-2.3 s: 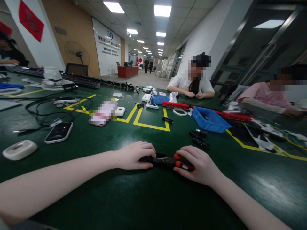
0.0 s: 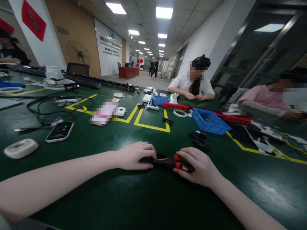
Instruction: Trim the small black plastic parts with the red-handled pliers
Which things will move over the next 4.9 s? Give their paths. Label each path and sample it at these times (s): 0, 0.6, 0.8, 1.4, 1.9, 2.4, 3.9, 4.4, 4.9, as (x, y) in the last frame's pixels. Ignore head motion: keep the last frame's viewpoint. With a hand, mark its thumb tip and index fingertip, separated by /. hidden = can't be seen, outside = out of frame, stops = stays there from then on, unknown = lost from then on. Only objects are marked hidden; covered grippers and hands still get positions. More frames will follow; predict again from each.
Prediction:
right hand: (175, 167)/(176, 154) (175, 167)/(175, 155) (174, 168)/(174, 155) (175, 166)/(175, 155) (175, 166)/(174, 155) (175, 165)/(176, 155) (180, 159)/(177, 152) stops

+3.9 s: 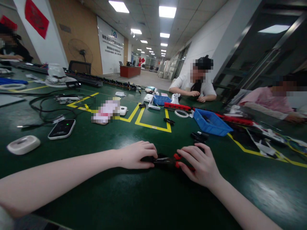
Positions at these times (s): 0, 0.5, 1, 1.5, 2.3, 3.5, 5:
right hand: (181, 159)/(178, 152) (183, 157)/(179, 153) (183, 158)/(178, 154) (184, 159)/(178, 154) (184, 159)/(177, 154) (179, 165)/(175, 154) (176, 168)/(176, 158)

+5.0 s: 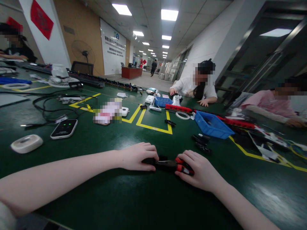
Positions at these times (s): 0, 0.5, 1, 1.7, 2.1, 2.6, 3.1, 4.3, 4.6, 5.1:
right hand: (177, 170)/(176, 160) (179, 169)/(178, 159) (178, 168)/(178, 154) (178, 168)/(179, 158) (178, 168)/(178, 158) (177, 169)/(177, 159) (178, 170)/(177, 160) (178, 169)/(174, 155) (178, 169)/(173, 154) (183, 171)/(178, 151)

